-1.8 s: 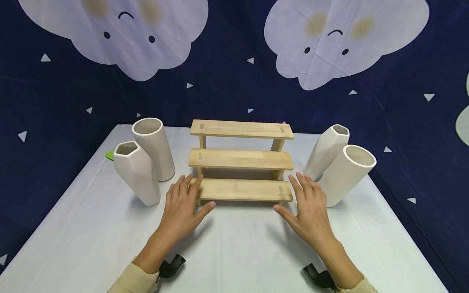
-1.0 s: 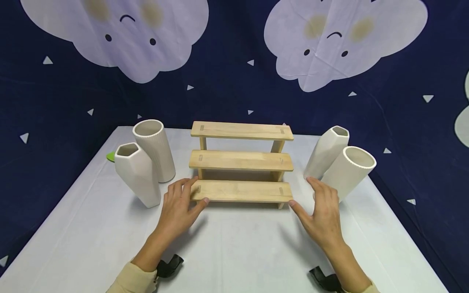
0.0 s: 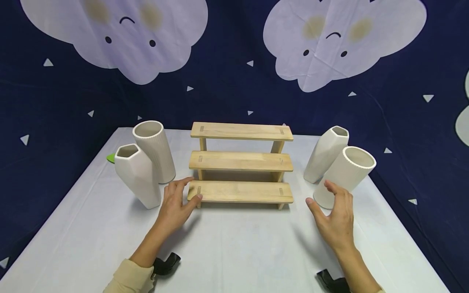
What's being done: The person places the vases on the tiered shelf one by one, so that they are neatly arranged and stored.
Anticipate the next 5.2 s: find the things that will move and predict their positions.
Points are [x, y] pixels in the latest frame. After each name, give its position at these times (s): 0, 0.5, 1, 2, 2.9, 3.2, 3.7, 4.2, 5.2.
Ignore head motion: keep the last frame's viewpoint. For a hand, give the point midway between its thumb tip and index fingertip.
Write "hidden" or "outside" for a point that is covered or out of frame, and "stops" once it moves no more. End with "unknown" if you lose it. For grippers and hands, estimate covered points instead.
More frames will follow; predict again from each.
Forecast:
right hand: [318, 190] [327, 193] [337, 193] [352, 191] [350, 188] [349, 186] [347, 184] [344, 182] [343, 180]

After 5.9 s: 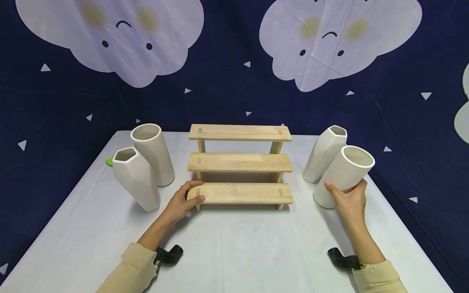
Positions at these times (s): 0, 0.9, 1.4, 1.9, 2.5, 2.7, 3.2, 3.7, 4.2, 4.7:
white ribbed cylindrical vase: [344, 176] [344, 177] [342, 176] [339, 173] [336, 170] [333, 169] [324, 168] [314, 166] [305, 166] [295, 166]
right hand: [343, 179] [342, 180] [340, 179] [335, 177] [329, 174] [327, 172] [318, 171] [308, 168] [299, 167] [291, 169]

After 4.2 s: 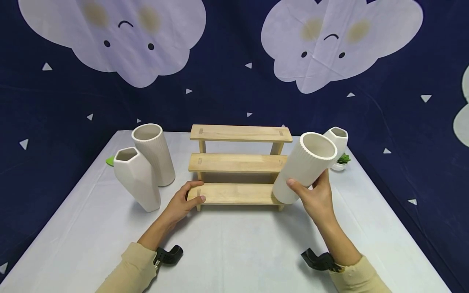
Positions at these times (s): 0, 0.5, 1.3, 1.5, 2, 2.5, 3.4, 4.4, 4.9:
white ribbed cylindrical vase: [306, 168] [296, 168] [286, 168] [284, 168] [278, 169] stops
right hand: [300, 168] [292, 171] [282, 172] [280, 172] [275, 173] [272, 173] [272, 172] [277, 172] [286, 175]

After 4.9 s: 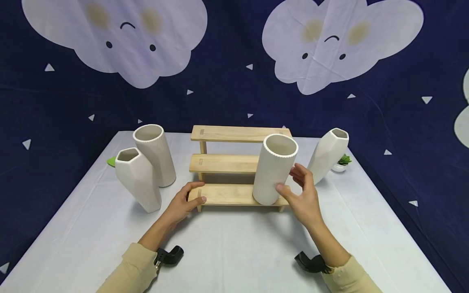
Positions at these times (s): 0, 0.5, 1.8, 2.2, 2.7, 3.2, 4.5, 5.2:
right hand: [287, 175] [294, 179] [289, 187] [285, 189] [284, 191] stops

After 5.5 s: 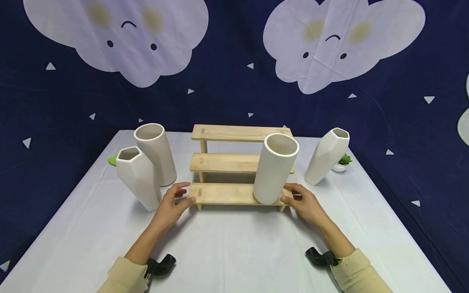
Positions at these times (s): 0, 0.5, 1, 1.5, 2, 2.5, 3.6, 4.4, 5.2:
left hand: [193, 191] [187, 196] [177, 198] [163, 198] [149, 199] [136, 198] [140, 187] [142, 183] [145, 183]

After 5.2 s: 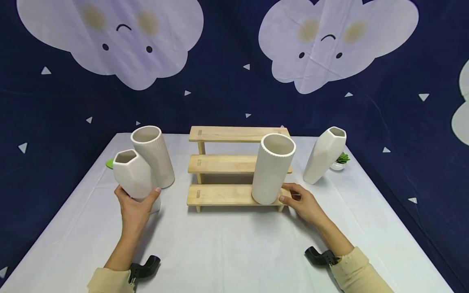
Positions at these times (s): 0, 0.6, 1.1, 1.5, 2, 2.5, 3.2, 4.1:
white faceted vase: [136, 181] [137, 181] [136, 181] [136, 180] [143, 178] [155, 173] [176, 166] [202, 164]
left hand: [142, 186] [143, 184] [142, 184] [143, 183] [150, 183] [163, 178] [183, 170] [205, 169]

